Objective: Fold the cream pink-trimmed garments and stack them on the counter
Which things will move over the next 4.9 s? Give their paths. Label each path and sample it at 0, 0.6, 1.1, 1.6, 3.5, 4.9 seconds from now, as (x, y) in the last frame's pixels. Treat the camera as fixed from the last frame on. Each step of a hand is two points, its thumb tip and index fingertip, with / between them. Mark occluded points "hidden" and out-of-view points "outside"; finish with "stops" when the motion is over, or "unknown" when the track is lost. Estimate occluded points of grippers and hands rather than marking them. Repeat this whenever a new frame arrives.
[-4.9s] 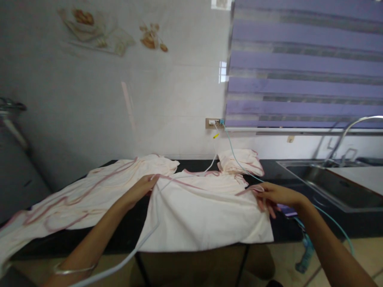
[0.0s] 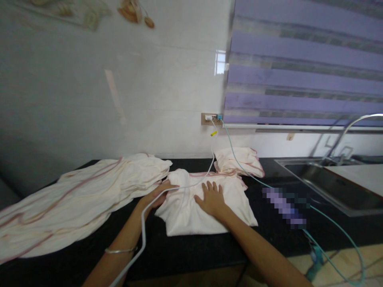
cream pink-trimmed garment: (205, 204) (215, 204) (221, 204) (222, 205) (229, 205) (231, 207)
right hand: (195, 197)/(203, 184) (196, 189)/(195, 183) (210, 172)/(200, 177) (208, 182)/(206, 178) (227, 181)/(231, 174) (219, 185)/(222, 181)

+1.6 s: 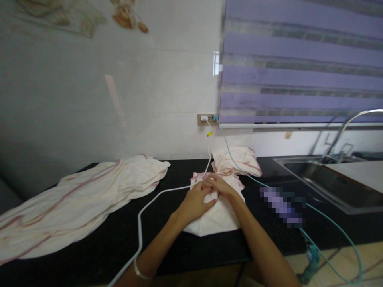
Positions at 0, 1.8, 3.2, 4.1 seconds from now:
cream pink-trimmed garment: (218, 206) (225, 205) (228, 207) (226, 212)
left hand: (216, 201)/(215, 191) (207, 236)/(212, 231) (219, 217)/(222, 203) (222, 230)/(221, 211)
right hand: (203, 183)/(202, 179) (224, 182)/(229, 174) (216, 186)/(220, 181) (228, 181)/(230, 175)

